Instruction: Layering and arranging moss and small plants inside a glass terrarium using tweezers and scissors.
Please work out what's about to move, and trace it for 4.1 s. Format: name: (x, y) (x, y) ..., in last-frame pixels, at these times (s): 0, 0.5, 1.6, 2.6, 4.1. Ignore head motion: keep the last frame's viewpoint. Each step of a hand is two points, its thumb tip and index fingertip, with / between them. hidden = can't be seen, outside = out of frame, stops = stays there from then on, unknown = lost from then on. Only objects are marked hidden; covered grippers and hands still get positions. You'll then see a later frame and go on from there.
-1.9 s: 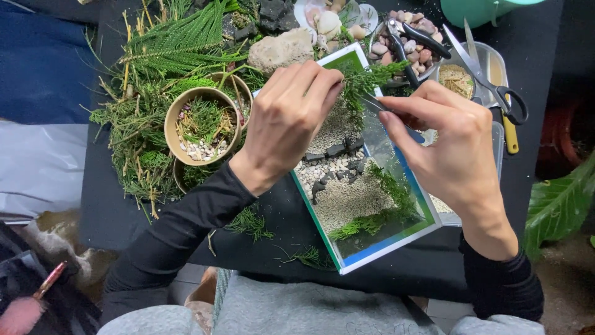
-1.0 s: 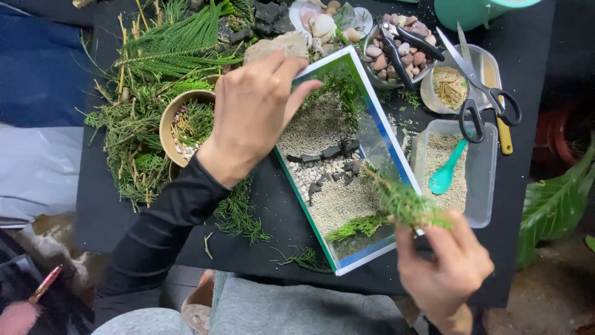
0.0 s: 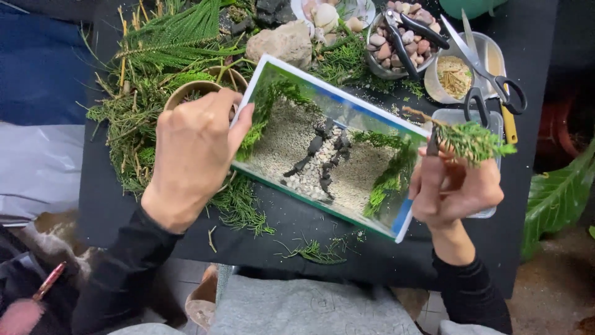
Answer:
metal tweezers: (433, 147) (427, 89) (365, 148) (349, 146) (344, 155)
bushy green conifer sprig: (465, 139) (454, 67) (343, 121) (314, 113) (303, 104)
left hand: (250, 107)/(239, 105) (251, 126)/(224, 129) (297, 124)/(303, 111) (294, 130)/(295, 115) (288, 133)/(286, 109)
right hand: (439, 151)/(427, 147) (437, 98)/(430, 95) (353, 146)/(350, 129) (340, 149)/(334, 129) (334, 159)/(330, 140)

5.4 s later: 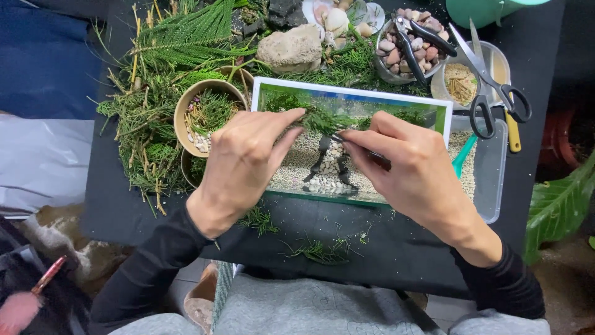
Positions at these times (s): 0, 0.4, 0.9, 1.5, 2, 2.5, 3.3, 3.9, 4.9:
metal tweezers: (363, 150) (356, 151) (354, 150) (352, 147) (353, 149) (327, 134) hidden hidden hidden
bushy green conifer sprig: (322, 119) (318, 117) (320, 108) (316, 104) (312, 109) (303, 119) (296, 108) (298, 108) (302, 107)
left hand: (299, 136)/(300, 112) (295, 135)/(302, 116) (301, 131)/(301, 116) (301, 130)/(299, 115) (295, 134)/(297, 107) (297, 125)/(293, 101) (290, 114)/(290, 104) (280, 105)/(289, 96) (284, 109)/(284, 104)
right hand: (348, 145)/(343, 133) (345, 147)/(338, 132) (344, 151)/(339, 132) (340, 148)/(336, 129) (341, 145)/(337, 132) (327, 146)/(336, 146) (314, 131)/(327, 141) (313, 129)/(323, 141) (315, 133)/(321, 141)

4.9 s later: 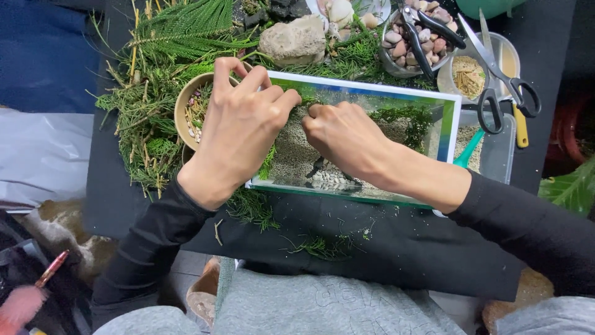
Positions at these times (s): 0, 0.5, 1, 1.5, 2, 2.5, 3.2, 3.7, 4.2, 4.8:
metal tweezers: hidden hidden hidden hidden hidden hidden (340, 128) (438, 153) (433, 167) (437, 170)
bushy green conifer sprig: (306, 100) (307, 101) (311, 99) (311, 98) (308, 97) (307, 96) (283, 98) stops
left hand: (286, 102)/(287, 98) (283, 107)/(283, 103) (282, 103)/(290, 103) (296, 109)/(286, 113) (300, 112)/(282, 114) (302, 112)/(282, 115) (297, 106)/(285, 99) (142, 92)/(130, 88) (135, 139)/(117, 121) (109, 126)/(88, 108)
right hand: (318, 127)/(324, 135) (320, 126)/(324, 138) (322, 125)/(322, 134) (321, 124)/(323, 137) (310, 126)/(317, 131) (313, 133)/(320, 138) (342, 137)/(343, 132) (432, 158)/(440, 143) (433, 175)/(442, 161) (435, 175)/(442, 163)

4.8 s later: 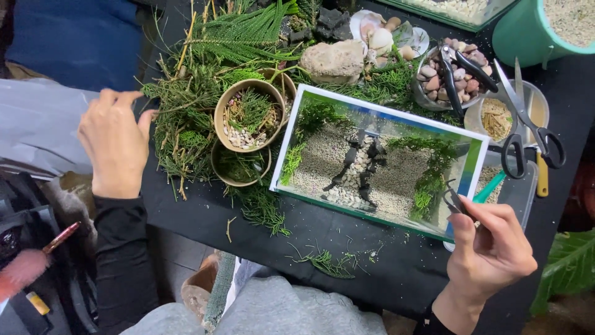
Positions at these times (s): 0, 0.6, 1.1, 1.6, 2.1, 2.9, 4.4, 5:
metal tweezers: (460, 205) (458, 207) (455, 208) (454, 208) (454, 207) (454, 207) (460, 209) (477, 192)
slender dark green conifer sprig: hidden hidden hidden hidden hidden (202, 95) (215, 75) (364, 104)
left hand: (152, 113)/(138, 94) (173, 124)/(155, 125) (142, 113)/(141, 115) (183, 107)/(177, 101) (167, 95)/(162, 99) (196, 100)/(187, 93) (199, 88)/(190, 81) (332, 97)/(344, 73)
right hand: (458, 210)/(465, 199) (458, 211)/(464, 200) (457, 212)/(462, 200) (456, 213)/(461, 201) (455, 213)/(461, 201) (455, 212)/(462, 201) (459, 211)/(464, 202) (465, 201)/(470, 183)

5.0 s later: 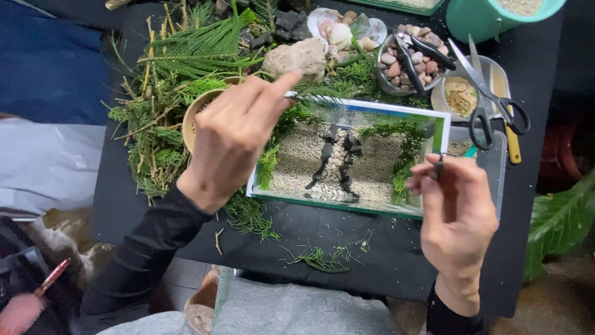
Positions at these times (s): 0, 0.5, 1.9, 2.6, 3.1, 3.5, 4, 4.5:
glass terrarium tank: (348, 154) (348, 154) (333, 156) (340, 154) stops
metal tweezers: (438, 168) (383, 154) hidden (416, 166) (421, 155) (390, 170) (383, 162) (384, 161)
slender dark green conifer sprig: (318, 100) (362, 142) (436, 89) (371, 143) (366, 134) (364, 125) (361, 133) (360, 139)
left hand: (287, 97)/(291, 72) (330, 129)/(345, 125) (274, 146)/(251, 152) (338, 149)/(338, 113) (330, 137)/(318, 136) (327, 132)/(316, 135) (330, 133)/(318, 134) (332, 134)/(320, 136)
right hand: (428, 179)/(430, 161) (362, 156)/(367, 140) (448, 94)/(448, 93) (385, 145)/(386, 140) (392, 148)/(423, 106) (378, 176)/(377, 154) (369, 164)/(370, 147) (370, 162)/(375, 154)

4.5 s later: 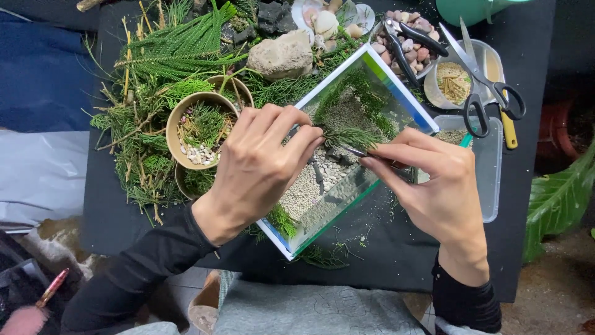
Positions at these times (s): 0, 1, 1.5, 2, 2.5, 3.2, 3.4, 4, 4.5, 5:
glass terrarium tank: (332, 154) (332, 154) (332, 154) (332, 154) (332, 154) (332, 155) (332, 158) (326, 167) stops
metal tweezers: (377, 159) (380, 164) (381, 165) (381, 164) (428, 160) (382, 162) (383, 162) (390, 144) (358, 124) hidden
slender dark green conifer sprig: (351, 138) (349, 141) (348, 142) (347, 143) (398, 119) (345, 138) (350, 138) (354, 108) (341, 99) (338, 94)
left hand: (321, 135)/(309, 137) (319, 134)/(309, 136) (316, 133)/(309, 136) (316, 134)/(307, 136) (309, 131)/(300, 93) (290, 124)/(273, 126) (288, 135)/(274, 134) (293, 148)/(274, 121) (310, 139)/(317, 113) (306, 142)/(305, 115)
right hand: (362, 161)/(367, 152) (367, 167)/(371, 153) (366, 167)/(370, 153) (365, 166)/(367, 153) (410, 143)/(420, 135) (371, 155)/(369, 142) (371, 153)/(370, 140) (371, 136)/(370, 129) (355, 124)/(365, 135) (360, 119)/(367, 136)

